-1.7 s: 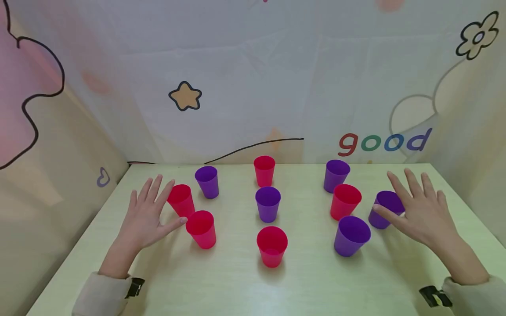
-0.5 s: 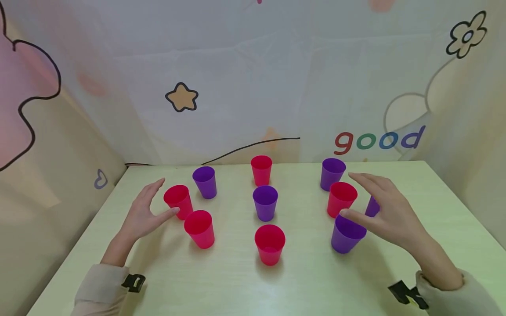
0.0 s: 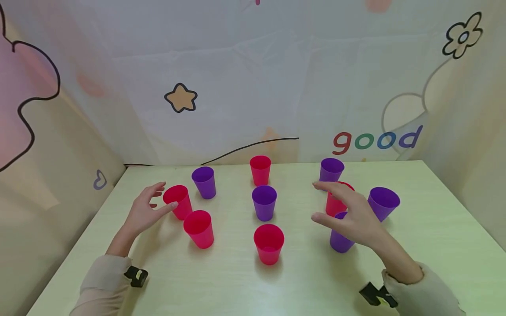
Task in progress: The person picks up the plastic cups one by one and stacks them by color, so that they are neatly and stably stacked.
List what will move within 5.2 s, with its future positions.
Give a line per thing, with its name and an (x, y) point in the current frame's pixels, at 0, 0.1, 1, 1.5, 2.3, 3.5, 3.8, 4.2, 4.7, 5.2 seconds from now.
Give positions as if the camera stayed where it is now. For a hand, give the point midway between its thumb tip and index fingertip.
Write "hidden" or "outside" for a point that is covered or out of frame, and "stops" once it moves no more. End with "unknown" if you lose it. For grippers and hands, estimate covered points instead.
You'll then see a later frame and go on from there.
red plastic cup: (269, 243) (269, 243) (269, 243) (269, 243) (269, 241) (248, 214) (241, 208) (231, 197) (217, 183) (203, 179)
right hand: (311, 197) (303, 198) (278, 216) (271, 229) (270, 232) (251, 205) (245, 199) (236, 189) (222, 177) (209, 172)

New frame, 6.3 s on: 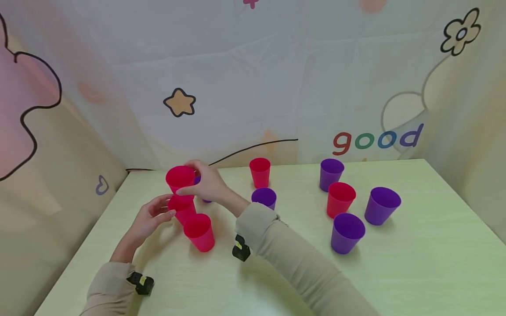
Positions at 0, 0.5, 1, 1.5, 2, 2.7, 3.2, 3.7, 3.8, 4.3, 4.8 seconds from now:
red plastic cup: (181, 183) (175, 186) (177, 195) (180, 201) stops
right hand: (189, 177) (184, 180) (185, 187) (188, 193) (192, 196) (198, 198) (203, 206) (208, 214) (209, 215) (210, 219) (209, 220)

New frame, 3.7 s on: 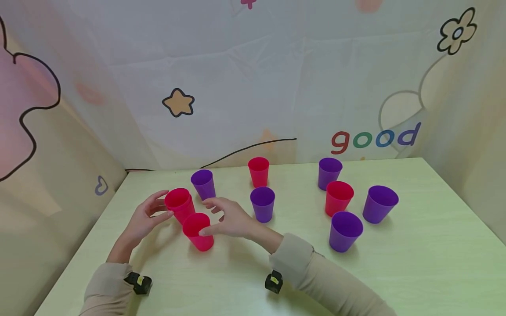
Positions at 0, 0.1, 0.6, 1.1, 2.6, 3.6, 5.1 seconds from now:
red plastic cup: (198, 232) (198, 232) (198, 232) (198, 232) (200, 219) (194, 195) (173, 179)
right hand: (207, 213) (208, 214) (209, 218) (208, 220) (206, 210) (200, 188) (182, 172)

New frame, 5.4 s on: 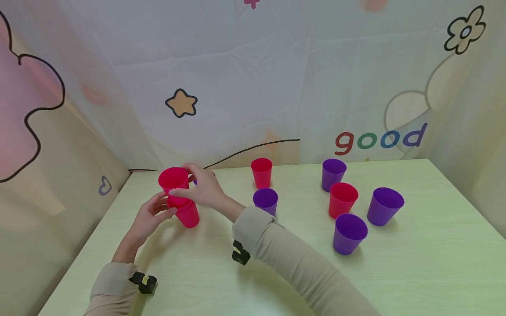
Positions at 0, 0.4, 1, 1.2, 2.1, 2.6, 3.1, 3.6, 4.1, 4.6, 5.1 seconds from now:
red plastic cup: (187, 216) (187, 217) (188, 219) (188, 219) (190, 219) (191, 218) (191, 218) (193, 222) (196, 228) (200, 235) (204, 238)
red plastic cup: (183, 206) (184, 210) (184, 211) (184, 212) (187, 209) (188, 208) (188, 208) (190, 212) (193, 219) (196, 225) (201, 229)
red plastic cup: (175, 184) (177, 190) (180, 198) (180, 199) (183, 198) (183, 198) (183, 199) (185, 202) (188, 208) (191, 213) (197, 217)
left hand: (182, 196) (183, 197) (183, 197) (183, 196) (186, 199) (191, 198) (188, 191) (190, 195) (193, 200) (196, 206) (201, 210)
right hand: (185, 178) (185, 184) (188, 190) (189, 192) (209, 199) (226, 204) (246, 207) (269, 206) (298, 199) (320, 191) (338, 186)

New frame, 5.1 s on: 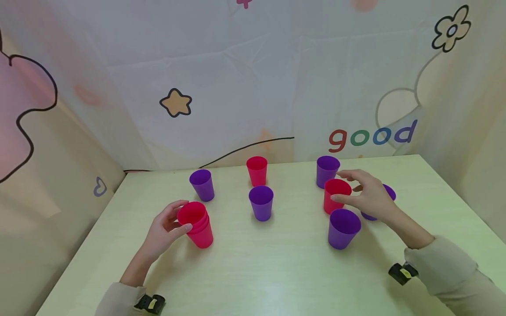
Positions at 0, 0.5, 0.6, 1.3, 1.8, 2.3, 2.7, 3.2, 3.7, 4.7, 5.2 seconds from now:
red plastic cup: (336, 196) (336, 196) (336, 196) (335, 194) (336, 186) (335, 181) (328, 180) (313, 178) (294, 180) (262, 180) (243, 182)
right hand: (332, 183) (334, 184) (334, 184) (334, 185) (336, 175) (335, 169) (329, 168) (317, 168) (298, 170) (268, 170) (249, 172)

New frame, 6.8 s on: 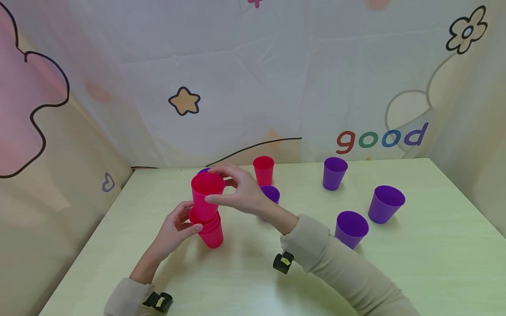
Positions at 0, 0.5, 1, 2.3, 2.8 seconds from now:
red plastic cup: (207, 195) (205, 200) (204, 205) (203, 215) (203, 213)
right hand: (213, 183) (210, 188) (210, 194) (213, 203) (220, 200)

